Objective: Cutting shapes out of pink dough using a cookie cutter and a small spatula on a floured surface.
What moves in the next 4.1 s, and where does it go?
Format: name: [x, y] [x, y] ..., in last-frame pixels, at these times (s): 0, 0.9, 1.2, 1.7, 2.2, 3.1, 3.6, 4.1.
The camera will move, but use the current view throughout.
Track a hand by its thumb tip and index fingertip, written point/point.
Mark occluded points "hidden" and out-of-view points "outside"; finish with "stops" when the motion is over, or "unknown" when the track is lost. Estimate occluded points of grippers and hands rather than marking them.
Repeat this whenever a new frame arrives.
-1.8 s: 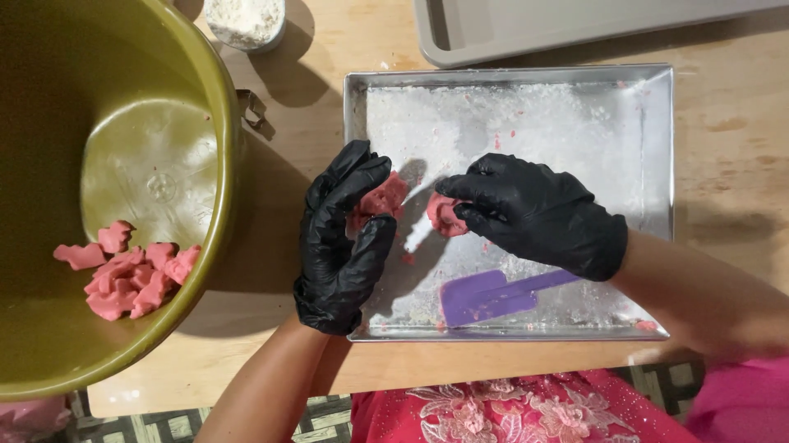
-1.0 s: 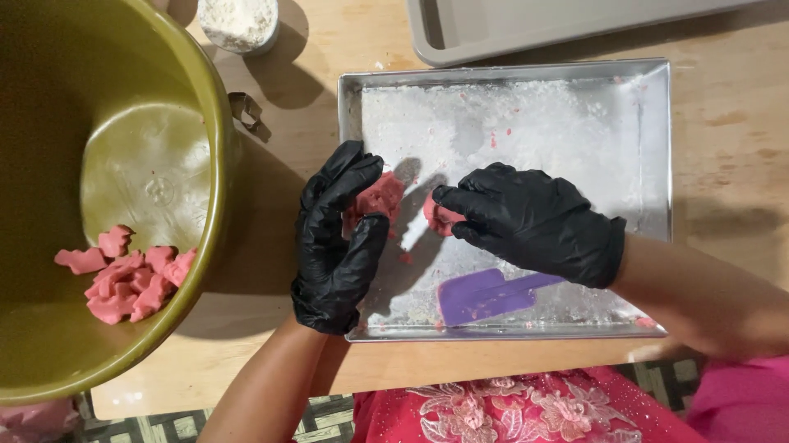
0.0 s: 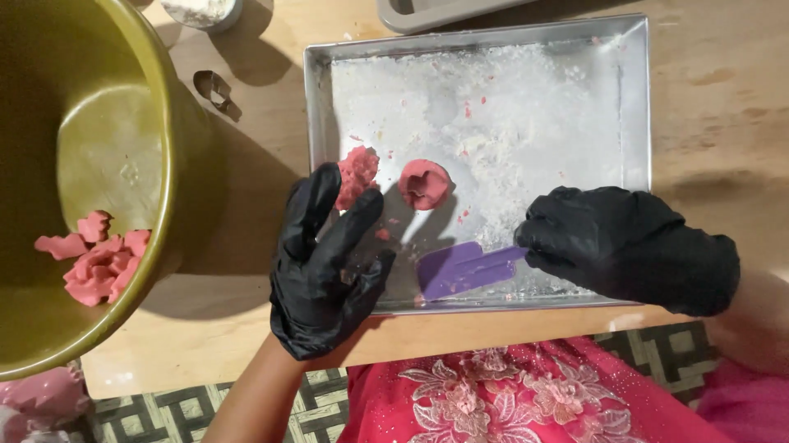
purple plastic spatula: [483, 267] [477, 269] [472, 273] [468, 285] [468, 283] [489, 214] [463, 190] [455, 191]
left hand: [379, 248]/[368, 202] [369, 246]/[353, 203] [375, 245]/[361, 199] [377, 244]/[361, 199] [377, 244]/[363, 201] [375, 257]/[361, 210] [395, 232]/[403, 186] [407, 222]/[411, 187]
right hand: [528, 254]/[527, 241] [505, 257]/[515, 248] [495, 280]/[493, 250] [491, 296]/[480, 260] [494, 301]/[477, 259] [527, 228]/[508, 200] [473, 231]/[449, 178] [474, 231]/[443, 189]

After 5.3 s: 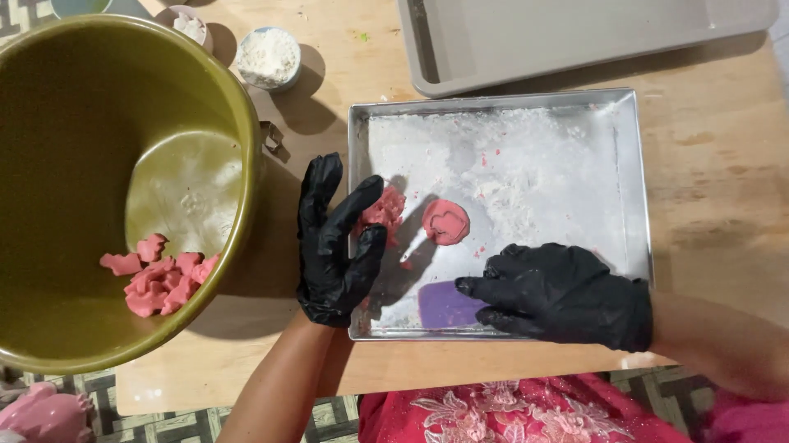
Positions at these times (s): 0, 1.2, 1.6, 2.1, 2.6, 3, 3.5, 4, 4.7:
purple plastic spatula: [476, 308] [492, 298] stops
left hand: [372, 224]/[367, 185] [375, 218]/[369, 183] [376, 220]/[369, 182] [375, 220]/[370, 182] [378, 216]/[370, 177] [381, 215]/[372, 170] [380, 213]/[372, 168] [377, 212]/[371, 167] [358, 204]/[357, 164]
right hand: [484, 316]/[458, 281] [482, 215]/[429, 189] [492, 209]/[433, 185] [489, 216]/[436, 189] [478, 224]/[430, 186] [455, 234]/[416, 189] [440, 237]/[405, 199] [447, 248]/[404, 225] [437, 281]/[395, 260]

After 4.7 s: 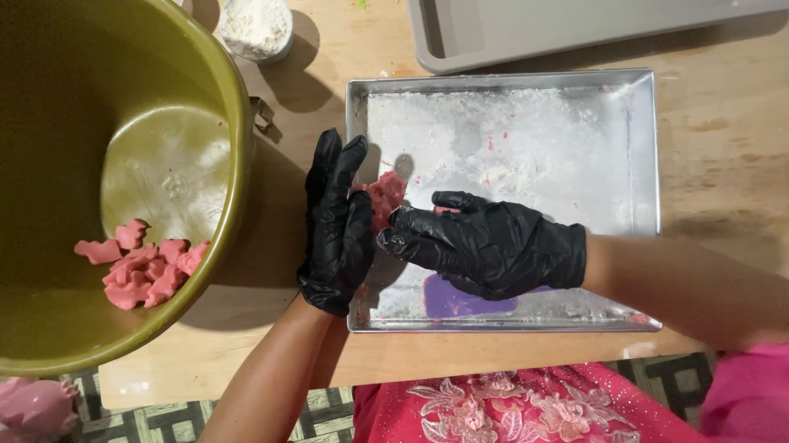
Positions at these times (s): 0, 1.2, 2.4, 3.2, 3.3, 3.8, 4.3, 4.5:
right hand: [442, 274]/[399, 252] [495, 253]/[454, 206] [448, 252]/[415, 213] [446, 239]/[415, 211] [447, 232]/[415, 201] [464, 225]/[431, 207] [460, 231]/[424, 206] [450, 237]/[425, 195]

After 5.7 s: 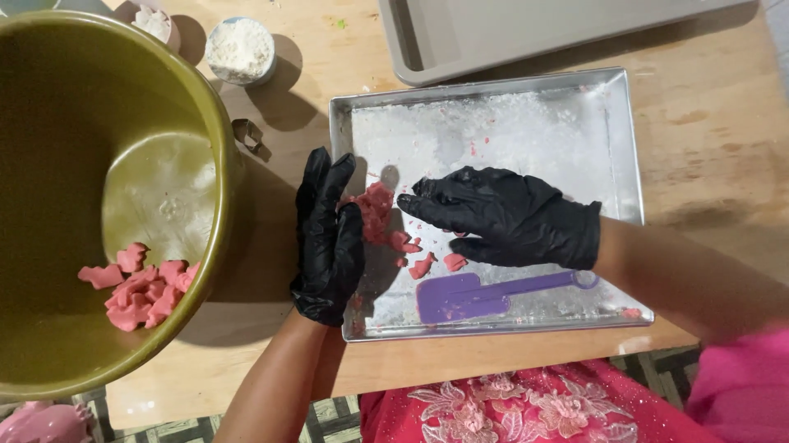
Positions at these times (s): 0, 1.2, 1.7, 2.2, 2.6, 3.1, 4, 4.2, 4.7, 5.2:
small metal cookie cutter: hidden hidden hidden [470, 198] [479, 173] [467, 188] [465, 186] [469, 191] [471, 200] [471, 205]
pink dough cookie piece: hidden hidden hidden [469, 200] [479, 173] [468, 189] [469, 186] [473, 191] [472, 200] [473, 205]
left hand: [351, 204]/[349, 163] [350, 204]/[351, 163] [350, 203]/[350, 162] [445, 245]/[429, 167] [493, 192]/[489, 121] [479, 192]/[478, 136] [484, 204]/[477, 138] [490, 213]/[485, 139] [484, 220]/[485, 146] [479, 224]/[485, 158]
right hand: [451, 242]/[409, 204] [454, 231]/[416, 205] [462, 248]/[420, 217] [470, 185]/[438, 149] [471, 160]/[457, 111] [464, 185]/[454, 116] [482, 149]/[465, 106] [472, 167]/[458, 112] [471, 175]/[454, 116] [473, 184]/[456, 125]

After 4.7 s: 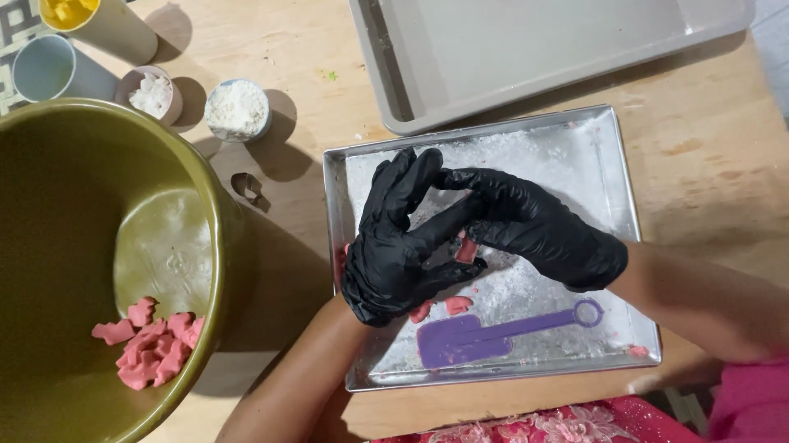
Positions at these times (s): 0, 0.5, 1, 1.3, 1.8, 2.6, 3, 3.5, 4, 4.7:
left hand: [480, 267]/[475, 196] [476, 270]/[476, 208] stops
right hand: [464, 224]/[443, 167] [467, 231]/[446, 174] [465, 229]/[443, 172] [461, 231]/[441, 173] [463, 234]/[439, 175] [461, 237]/[438, 179] [460, 245]/[436, 181] [464, 248]/[438, 180] [475, 253]/[445, 182] [466, 241]/[434, 172]

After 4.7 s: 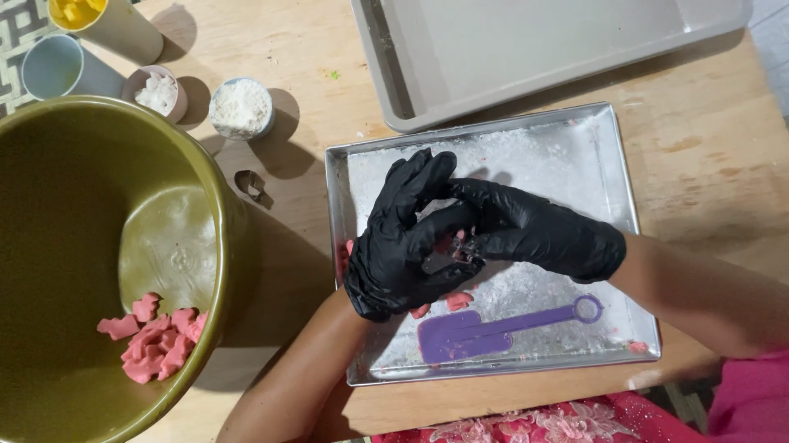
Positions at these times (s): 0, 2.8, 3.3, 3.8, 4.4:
small metal cookie cutter: [459, 249] [439, 226] [439, 223] [431, 221] [385, 191]
pink dough cookie piece: [460, 237] outside hidden hidden hidden
left hand: [482, 261]/[475, 208] [460, 239]/[442, 181] [459, 237]/[439, 177] [449, 230]/[431, 170] [425, 195]/[378, 144]
right hand: [465, 237]/[434, 170] outside unknown

